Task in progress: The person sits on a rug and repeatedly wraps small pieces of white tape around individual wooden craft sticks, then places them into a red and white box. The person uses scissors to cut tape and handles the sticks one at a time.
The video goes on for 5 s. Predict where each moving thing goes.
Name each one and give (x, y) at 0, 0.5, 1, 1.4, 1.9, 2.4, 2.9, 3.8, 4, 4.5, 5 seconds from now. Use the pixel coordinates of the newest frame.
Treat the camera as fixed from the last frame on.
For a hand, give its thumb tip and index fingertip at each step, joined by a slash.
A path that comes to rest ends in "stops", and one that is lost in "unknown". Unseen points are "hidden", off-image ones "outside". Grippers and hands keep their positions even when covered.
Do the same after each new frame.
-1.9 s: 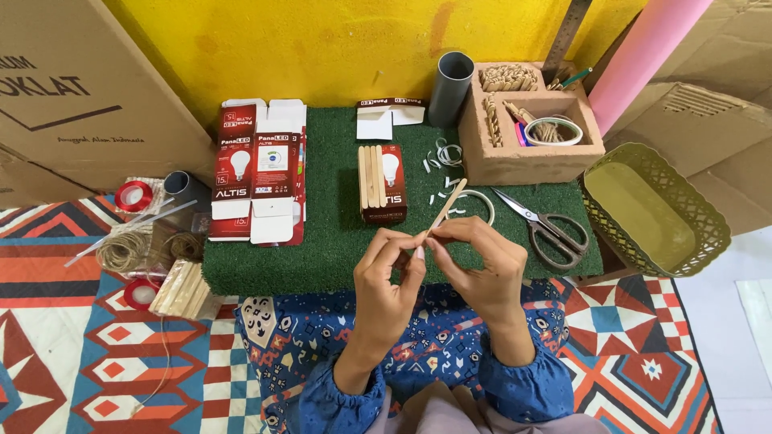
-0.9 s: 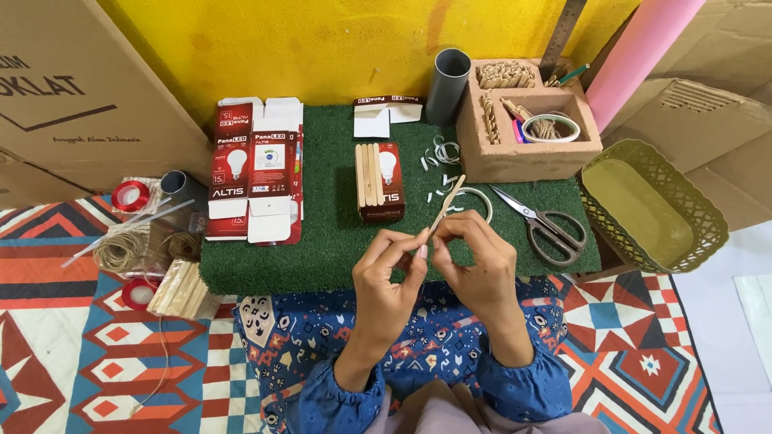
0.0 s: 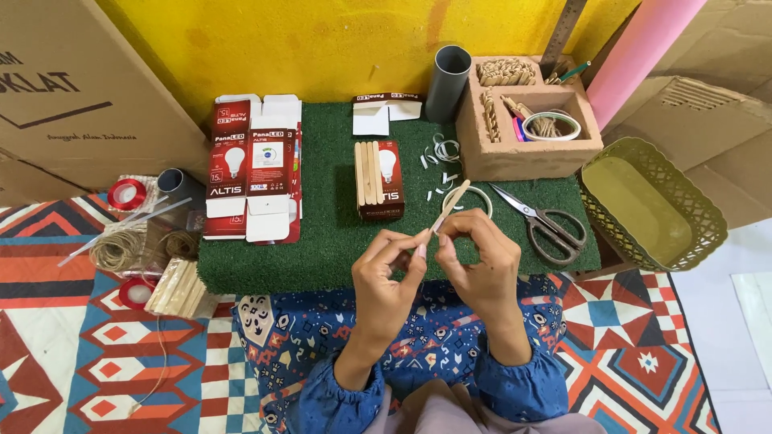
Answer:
wooden craft stick: (448, 210) (434, 211) (420, 216) (413, 216) (427, 213) (402, 153) (377, 166) (378, 172) stops
left hand: (422, 247)/(428, 228) (412, 245)/(417, 231) (401, 245)/(405, 232) (396, 245)/(400, 230) (407, 236)/(415, 225) (364, 195)/(355, 179) (378, 204)/(368, 175) (381, 205)/(378, 181) (381, 205)/(378, 181) (383, 208)/(369, 164) (386, 207)/(361, 151)
right hand: (445, 228)/(441, 236) (418, 233)/(426, 235) (448, 214)/(449, 220) (446, 208)/(442, 207) (432, 224)/(425, 204) (406, 138)/(412, 106) (381, 147)/(375, 134) (383, 154)/(379, 141) (381, 153)/(378, 140) (378, 158)/(376, 143) (382, 170)/(378, 145)

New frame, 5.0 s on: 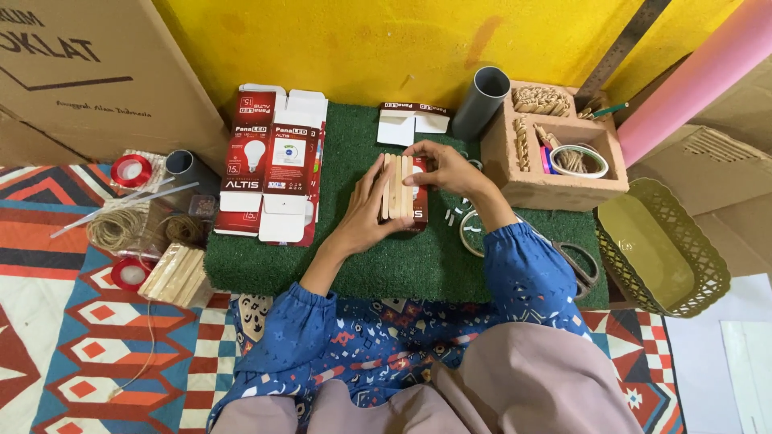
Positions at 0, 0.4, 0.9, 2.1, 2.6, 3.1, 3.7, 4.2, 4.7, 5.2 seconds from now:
left hand: (413, 223)/(394, 163) (398, 202)/(380, 157) (397, 165)/(393, 164) (415, 169)/(408, 170) (412, 149)/(408, 144) (511, 245)/(511, 239) (534, 141)/(536, 139) (521, 149)/(529, 141) (522, 147)/(530, 139) (541, 147)/(550, 131)
right hand: (410, 183)/(408, 157) (408, 179)/(405, 155) (410, 169)/(408, 152) (411, 200)/(417, 152) (477, 207)/(485, 185) (494, 251)/(499, 244) (550, 160)/(552, 156) (525, 151)/(528, 151) (525, 151)/(528, 153) (580, 120)/(580, 121)

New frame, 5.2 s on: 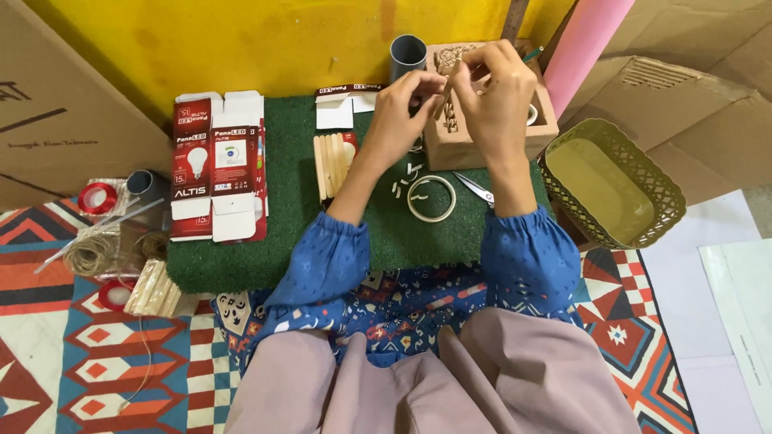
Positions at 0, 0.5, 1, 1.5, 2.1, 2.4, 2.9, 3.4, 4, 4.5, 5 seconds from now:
wooden craft stick: (445, 94) (373, 195) (366, 205) (361, 199) stops
thin white tape roll: (431, 199) (431, 199) (431, 199) (424, 200) (412, 215) (411, 213) (410, 219) (412, 223) stops
left hand: (441, 101)/(445, 82) (366, 210)/(367, 177) (355, 207)/(370, 175) (361, 202)/(373, 178) (415, 213)/(416, 213) (389, 203)/(396, 213) (384, 208)/(393, 220) (399, 225)/(397, 235) (377, 217)/(380, 228) (381, 214)/(388, 222) (376, 212)/(391, 215)
right hand: (463, 65)/(463, 65) (391, 173)/(392, 165) (370, 185)/(375, 180) (421, 202)/(422, 194) (427, 219)/(420, 214) (432, 218)/(426, 211) (431, 223)/(430, 219) (429, 229)/(427, 224) (431, 232)/(435, 228) (443, 215)/(439, 217) (440, 216)/(431, 214)

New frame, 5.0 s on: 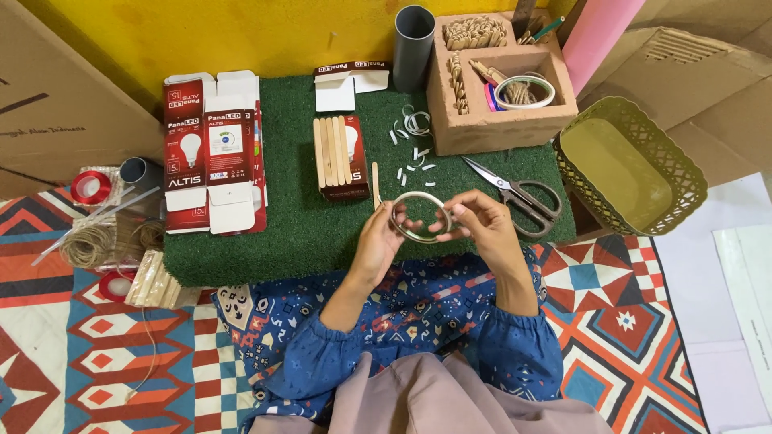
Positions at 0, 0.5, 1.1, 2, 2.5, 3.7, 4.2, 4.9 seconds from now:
thin white tape roll: (421, 217) (436, 213) (426, 221) (431, 220) (436, 221) (454, 186) stops
gray-handled scissors: (514, 194) (514, 194) (514, 194) (520, 221) (501, 228) (514, 196) stops
small piece of white tape: hidden hidden hidden hidden hidden (479, 198) (411, 208) hidden
left hand: (386, 202)/(402, 205) (437, 207)/(432, 193) (426, 206)/(427, 205) (435, 213)/(437, 195) (444, 217)/(449, 200) (466, 205)/(480, 190) (407, 225)/(413, 208) (370, 195)/(301, 178)
right hand: (455, 206)/(446, 204) (441, 213)/(433, 199) (433, 220)/(432, 193) (523, 249)/(525, 219) (508, 257)/(512, 221) (513, 213)/(529, 197) (416, 211)/(410, 205) (378, 210)/(378, 179)

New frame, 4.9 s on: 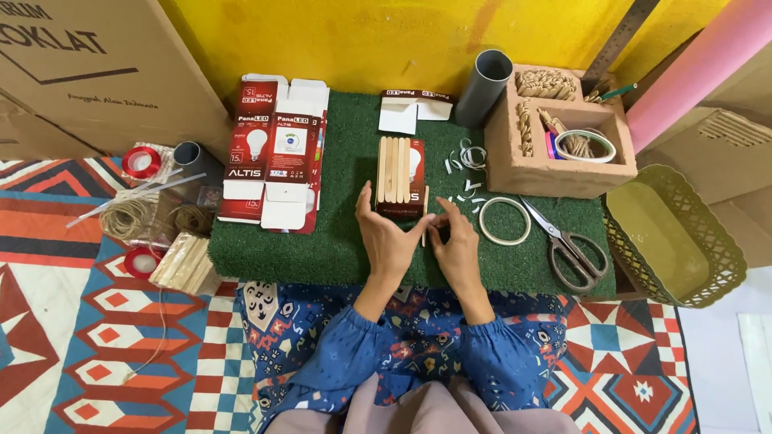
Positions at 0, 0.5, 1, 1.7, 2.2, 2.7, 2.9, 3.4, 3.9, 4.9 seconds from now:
wooden craft stick: (425, 213) (425, 213) (426, 216) (427, 214) (428, 214) (428, 214) (428, 214) (435, 214) (438, 207) (445, 209)
small piece of white tape: hidden hidden (440, 209) (426, 220) (426, 219) (426, 218) (428, 219) (434, 220) (436, 216) hidden
left hand: (430, 215)/(371, 186) (414, 204)/(356, 183) (433, 243)/(428, 227) (428, 240)/(427, 231) (429, 239)/(428, 232) (428, 239)/(426, 236) (427, 240)/(426, 236) (428, 243)/(427, 220) (434, 223)/(436, 222) (438, 227)/(440, 223)
right hand: (432, 230)/(440, 201) (444, 219)/(453, 185) (442, 205)/(441, 204) (431, 215)/(427, 216) (431, 220)/(427, 214) (431, 213)/(432, 201) (431, 211)/(435, 201) (437, 207)/(442, 195) (440, 215)/(446, 198) (446, 218)/(445, 216)

